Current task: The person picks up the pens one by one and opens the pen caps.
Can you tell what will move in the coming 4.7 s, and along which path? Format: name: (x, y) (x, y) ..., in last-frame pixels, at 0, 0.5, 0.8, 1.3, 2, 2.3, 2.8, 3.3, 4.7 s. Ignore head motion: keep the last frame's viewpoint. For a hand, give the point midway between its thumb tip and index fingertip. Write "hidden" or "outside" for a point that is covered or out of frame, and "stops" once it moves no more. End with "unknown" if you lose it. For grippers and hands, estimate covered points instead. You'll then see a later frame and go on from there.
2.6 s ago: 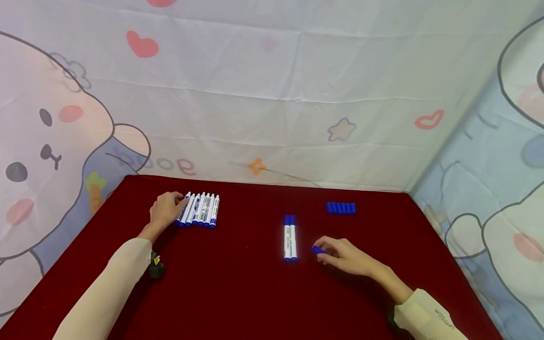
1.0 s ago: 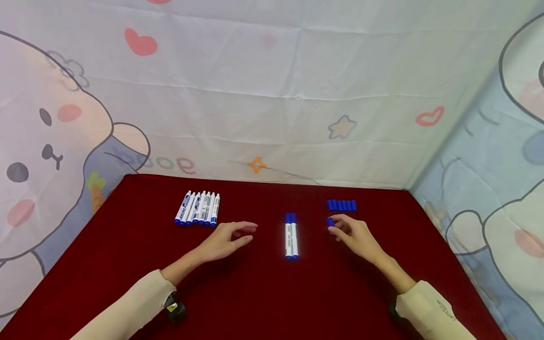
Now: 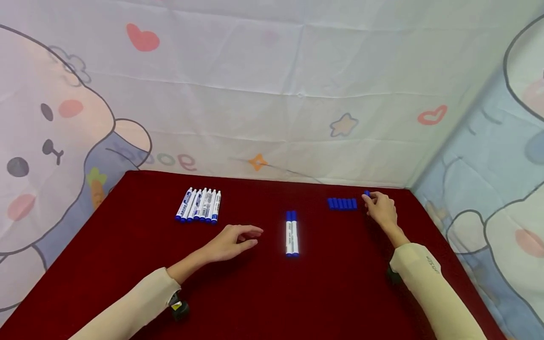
blue pen cap: (367, 195) (359, 203) stops
white marker pen: (289, 236) (289, 236) (289, 236) (289, 236) (289, 236) (289, 236) (289, 236) (289, 236) (275, 230)
left hand: (259, 232) (259, 232) (260, 232) (259, 230) (262, 229) (261, 228) (265, 224) (274, 217) (277, 225)
right hand: (359, 193) (353, 201) (354, 200) (354, 196) (322, 204) (311, 219) (309, 224) (309, 224) (314, 230)

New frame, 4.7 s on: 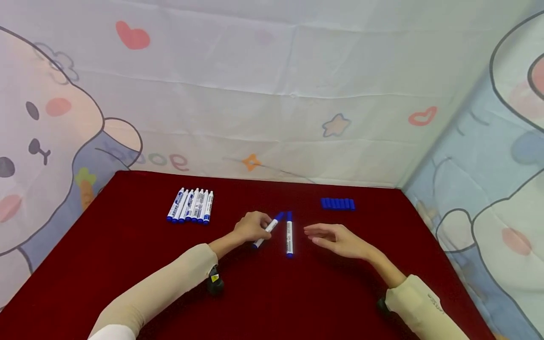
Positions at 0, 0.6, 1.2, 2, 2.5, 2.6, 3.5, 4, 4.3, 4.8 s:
white marker pen: (268, 230) (256, 228) (265, 235) (267, 236) (245, 221) (253, 222) (237, 230) (222, 224) (205, 218) (176, 200)
blue pen cap: (280, 217) (273, 223) (284, 234) (289, 235) (322, 221) (315, 222) (317, 234) stops
left hand: (270, 225) (255, 226) (263, 232) (275, 233) (253, 221) (256, 222) (243, 224) (229, 217) (213, 209) (184, 194)
right hand: (306, 230) (303, 230) (290, 225) (282, 236) (310, 223) (308, 224) (307, 234) stops

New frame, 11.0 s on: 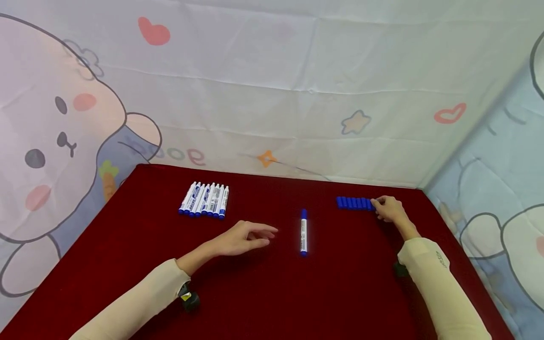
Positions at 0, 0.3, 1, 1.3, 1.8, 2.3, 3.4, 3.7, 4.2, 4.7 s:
white marker pen: (303, 234) (303, 234) (303, 234) (303, 234) (303, 234) (303, 234) (296, 234) (282, 230) (277, 234) (281, 239)
blue pen cap: (303, 213) (303, 213) (303, 213) (303, 213) (303, 213) (303, 213) (304, 217) (298, 224) (296, 235) (301, 242)
left hand: (270, 232) (270, 232) (268, 234) (267, 233) (268, 224) (281, 207) (297, 223) (289, 223) (282, 232) (285, 238)
right hand: (367, 199) (369, 198) (341, 205) (328, 214) (326, 223) (327, 225) (328, 224) (327, 225) (319, 226) (302, 229)

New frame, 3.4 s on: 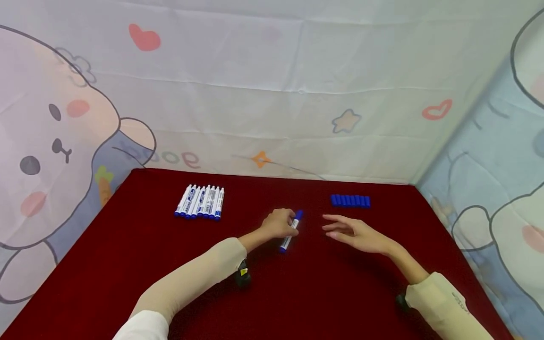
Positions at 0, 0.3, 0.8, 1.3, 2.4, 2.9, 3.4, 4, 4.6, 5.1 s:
white marker pen: (291, 232) (277, 229) (272, 232) (276, 237) (281, 234) (277, 234) (258, 218) (263, 223) (251, 229) (238, 224)
blue pen cap: (298, 215) (293, 222) (290, 233) (295, 240) (300, 236) (297, 235) (323, 219) (318, 224) (323, 231) (325, 235)
left hand: (293, 221) (284, 222) (277, 231) (280, 236) (288, 234) (285, 232) (266, 217) (268, 222) (258, 225) (246, 218)
right hand: (323, 222) (322, 223) (313, 224) (297, 227) (295, 237) (294, 237) (313, 221) (311, 224) (316, 231) (319, 234)

